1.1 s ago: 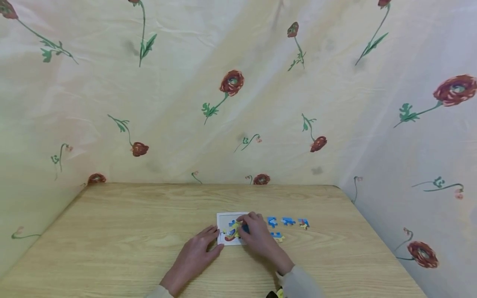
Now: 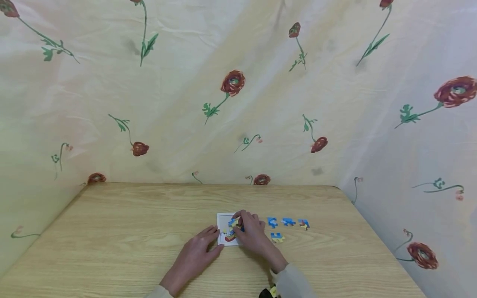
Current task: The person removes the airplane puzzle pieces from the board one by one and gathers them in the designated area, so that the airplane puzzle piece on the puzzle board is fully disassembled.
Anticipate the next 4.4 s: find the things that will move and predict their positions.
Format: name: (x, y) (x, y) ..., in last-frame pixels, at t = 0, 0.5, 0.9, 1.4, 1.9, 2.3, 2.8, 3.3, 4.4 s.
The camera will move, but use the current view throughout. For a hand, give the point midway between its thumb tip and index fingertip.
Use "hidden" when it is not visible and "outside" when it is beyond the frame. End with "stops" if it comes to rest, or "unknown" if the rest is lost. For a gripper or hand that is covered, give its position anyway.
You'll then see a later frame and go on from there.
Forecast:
yellow and blue puzzle piece: (234, 224) (234, 224) (235, 224) (243, 225) (263, 228) (277, 231) (287, 234) (294, 235) (295, 237)
right hand: (241, 224) (241, 223) (241, 223) (252, 223) (271, 227) (284, 229) (296, 231) (303, 234) (303, 236)

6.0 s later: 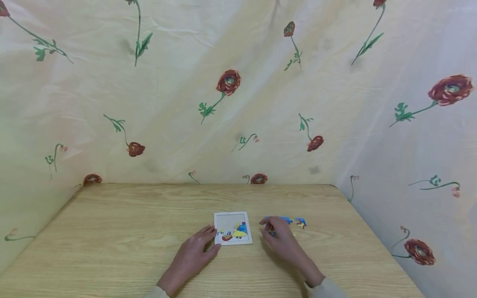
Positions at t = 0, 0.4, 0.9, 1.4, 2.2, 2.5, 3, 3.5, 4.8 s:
blue and yellow edge puzzle piece: (241, 228) (241, 228) (241, 228) (241, 228) (241, 227) (240, 226) (242, 226) (252, 226) (298, 231)
right hand: (268, 228) (255, 227) (247, 228) (246, 227) (249, 225) (248, 224) (249, 223) (261, 224) (304, 230)

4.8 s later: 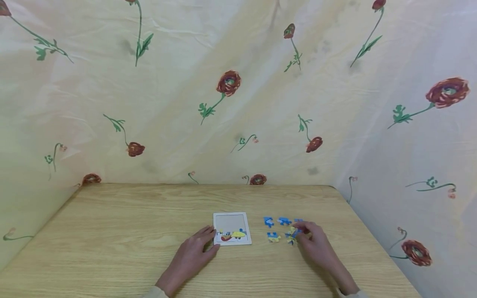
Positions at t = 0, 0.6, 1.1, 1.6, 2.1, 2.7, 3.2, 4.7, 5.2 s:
blue and yellow edge puzzle piece: (297, 232) (304, 236) (305, 239) stops
right hand: (303, 230) (314, 235) (314, 236) (314, 237) (315, 238) (309, 231) (286, 231) (238, 232) (230, 234)

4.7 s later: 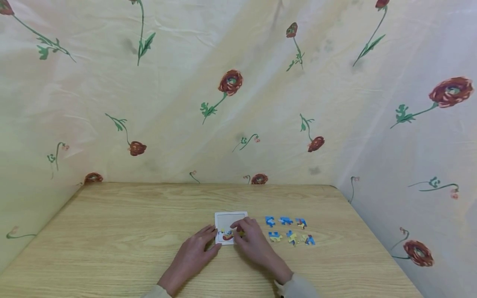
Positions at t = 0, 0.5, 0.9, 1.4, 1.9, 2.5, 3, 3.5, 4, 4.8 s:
white and red corner puzzle piece: (224, 237) (224, 237) (223, 235) (223, 235) (224, 235) (224, 234) (229, 235) (249, 238) (264, 245) (279, 255)
right hand: (240, 232) (231, 233) (231, 234) (231, 233) (231, 233) (230, 232) (237, 233) (256, 236) (271, 243) (286, 252)

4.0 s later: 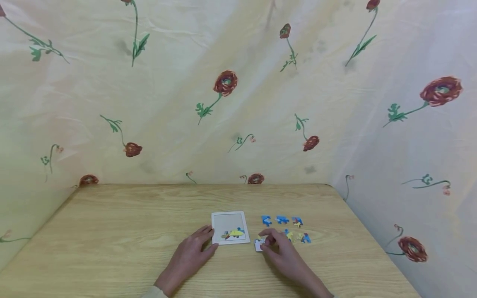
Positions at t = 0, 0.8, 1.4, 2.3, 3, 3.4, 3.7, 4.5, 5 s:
white and red corner puzzle piece: (260, 244) (275, 254) (277, 256) (277, 257) hidden hidden hidden (279, 255) (279, 255)
right hand: (267, 242) (282, 251) (285, 254) (285, 252) (269, 240) (255, 238) (247, 237) (235, 237) (235, 236)

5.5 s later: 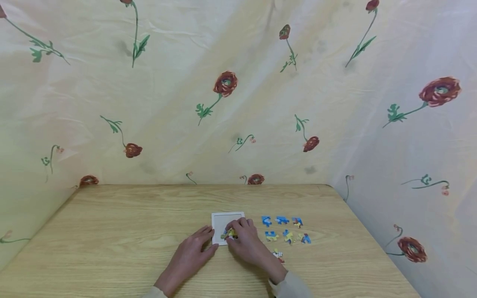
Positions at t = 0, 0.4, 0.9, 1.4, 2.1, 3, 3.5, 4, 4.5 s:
yellow, red and white puzzle piece: (229, 234) (228, 234) (229, 233) (239, 234) (258, 238) (278, 241) (290, 246) (296, 253) (296, 255)
right hand: (234, 235) (235, 235) (235, 234) (247, 235) (264, 237) (283, 241) (294, 245) (301, 251) (300, 254)

